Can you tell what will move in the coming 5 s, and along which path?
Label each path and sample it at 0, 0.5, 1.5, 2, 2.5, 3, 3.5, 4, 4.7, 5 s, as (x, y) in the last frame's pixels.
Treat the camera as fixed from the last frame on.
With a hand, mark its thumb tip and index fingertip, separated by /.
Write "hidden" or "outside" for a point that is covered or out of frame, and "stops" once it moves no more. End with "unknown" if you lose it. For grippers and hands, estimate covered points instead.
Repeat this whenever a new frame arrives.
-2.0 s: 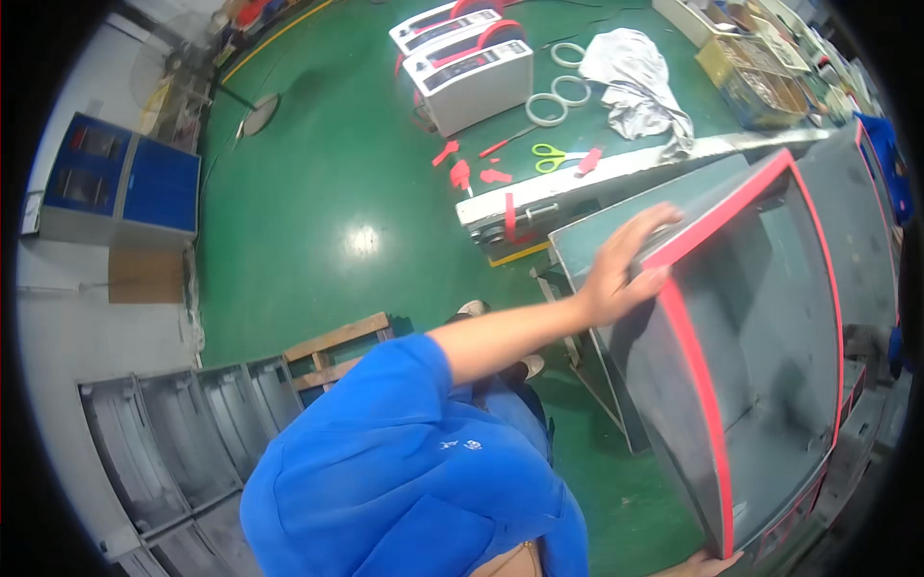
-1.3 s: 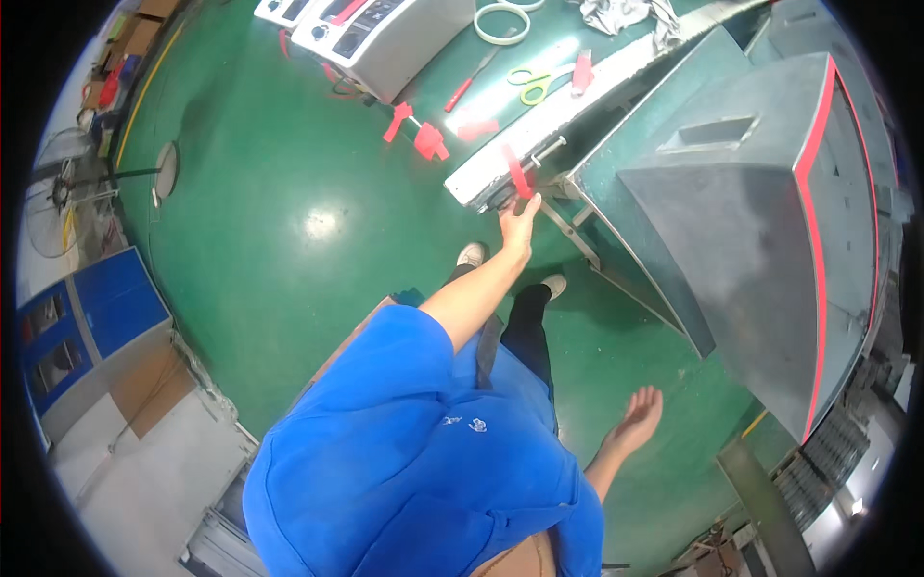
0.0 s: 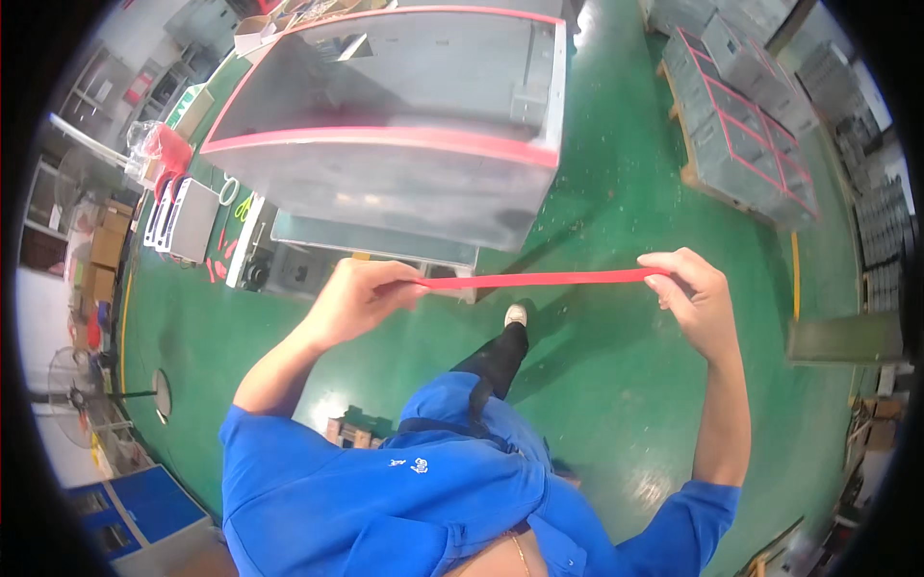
strip of red tape: (537, 278) (531, 96) (515, 93) (523, 120) (521, 127) (523, 133) (525, 136) (526, 135) (540, 106) (528, 135)
left hand: (418, 293)/(420, 282) (412, 155)/(414, 149) (512, 163)/(504, 177) (519, 186)/(513, 202) (522, 190)/(518, 207) stops
right hand: (655, 280)/(651, 270) (630, 39)/(634, 41) (536, 11)/(538, 12) (546, 17)/(546, 20) (550, 21)/(547, 26) stops

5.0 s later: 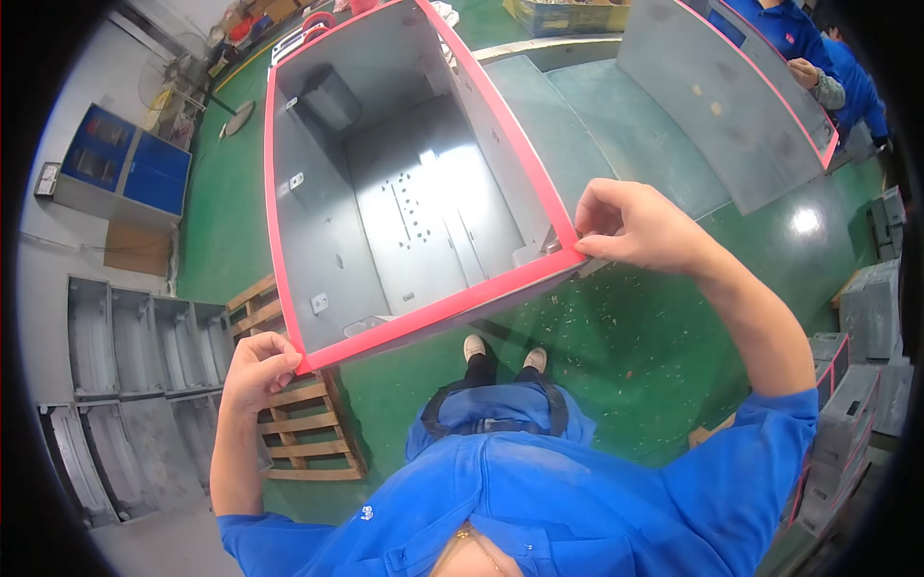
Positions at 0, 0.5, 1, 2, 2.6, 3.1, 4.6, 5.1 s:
strip of red tape: (445, 307) (443, 311) (426, 317) (428, 312) (447, 299) (441, 300) (436, 314) (437, 327)
left hand: (295, 356)/(288, 359) (297, 357)/(291, 360) (305, 354)/(304, 359) (314, 352)/(313, 354) (300, 346)/(293, 351) (298, 347)/(290, 345) (306, 348)/(292, 345) (322, 363)/(307, 353)
right hand: (587, 241)/(588, 233) (589, 246)/(587, 242) (593, 242)/(597, 240) (602, 231)/(606, 226) (574, 243)/(578, 237) (574, 244)/(575, 238) (605, 245)/(596, 240) (608, 266)/(604, 240)

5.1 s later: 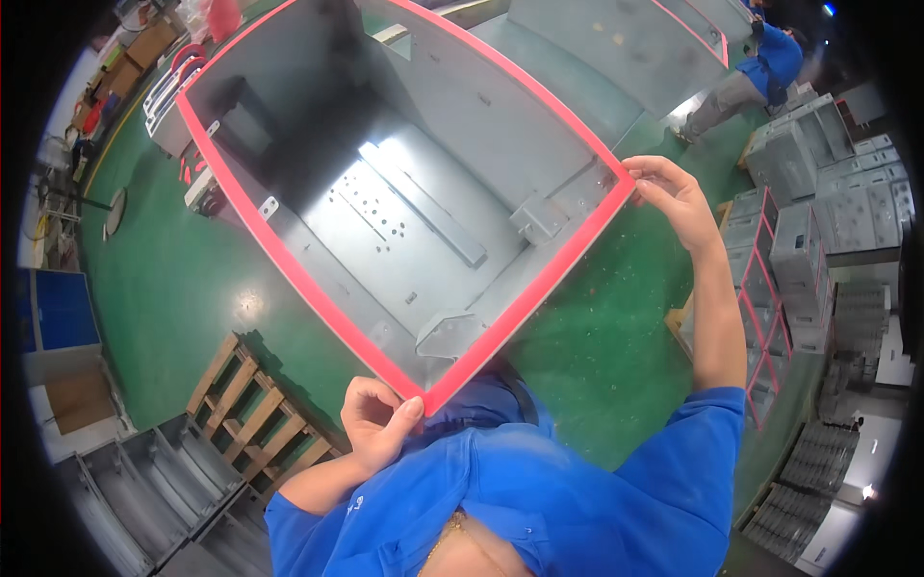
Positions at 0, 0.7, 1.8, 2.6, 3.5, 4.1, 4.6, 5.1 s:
strip of red tape: (537, 291) (525, 295) (532, 279) (534, 279) (523, 277) (534, 284) (528, 282) (529, 290)
left hand: (415, 401)/(389, 400) (409, 392)/(385, 393) (396, 394)/(372, 396) (395, 393)/(370, 398) (398, 393)/(374, 396) (401, 395)/(376, 397) (401, 395)/(379, 396) (410, 389)/(385, 394)
right hand: (641, 186)/(627, 167) (639, 187)/(632, 181) (630, 178)/(629, 177) (630, 179)/(629, 176) (633, 168)/(632, 165) (639, 197)/(636, 185) (645, 222)/(642, 212) (648, 223)/(641, 204)

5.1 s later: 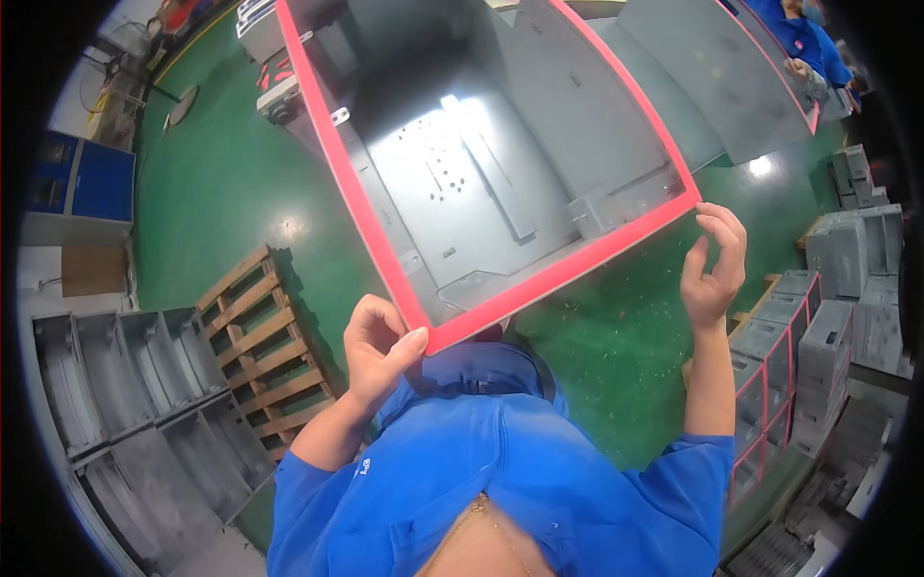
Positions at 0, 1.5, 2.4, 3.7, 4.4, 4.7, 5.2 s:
strip of red tape: (572, 265) (551, 289) (566, 281) (561, 280) (555, 290) (561, 279) (559, 278)
left hand: (423, 330)/(395, 327) (428, 332)/(447, 323) (411, 326)/(436, 338) stops
right hand: (704, 242)/(703, 218) (496, 346)/(485, 325) (461, 339)/(469, 337) (648, 269)/(670, 222) unknown

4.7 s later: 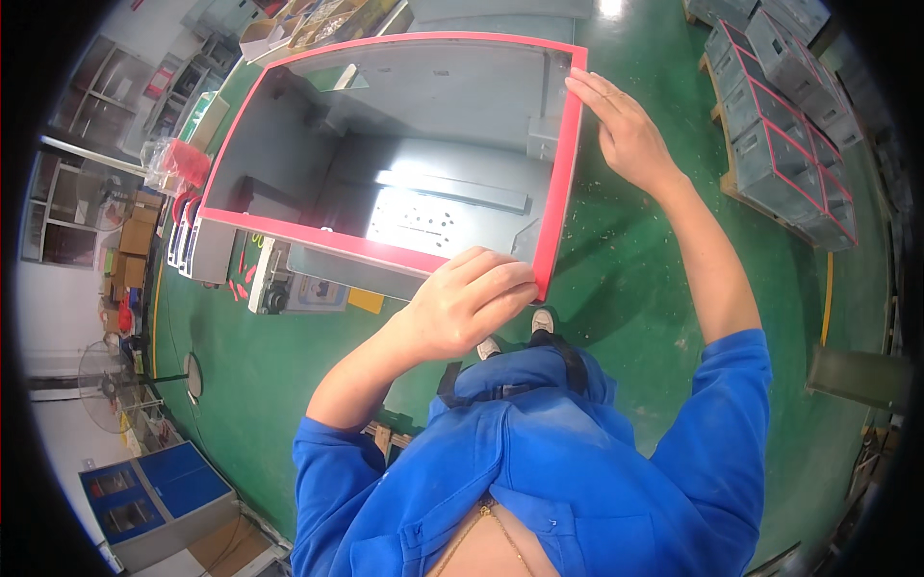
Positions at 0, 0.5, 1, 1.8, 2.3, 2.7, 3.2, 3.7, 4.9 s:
grey metal enclosure with red-taped rim: (407, 162) (407, 162) (407, 162) (407, 162) (407, 162) (407, 162) (407, 162) (407, 162) (384, 163)
strip of red tape: (563, 173) (561, 174) (561, 172) (567, 162) (567, 162) (567, 162) (567, 162) (567, 162) (399, 74)
left hand: (505, 309)/(531, 285) (510, 313)/(530, 286) (512, 311)/(528, 287) (524, 319)/(543, 290) (537, 324)/(547, 293) (539, 318)/(548, 292) (538, 336)/(543, 307) (400, 374)/(398, 362) (190, 195)/(199, 180)

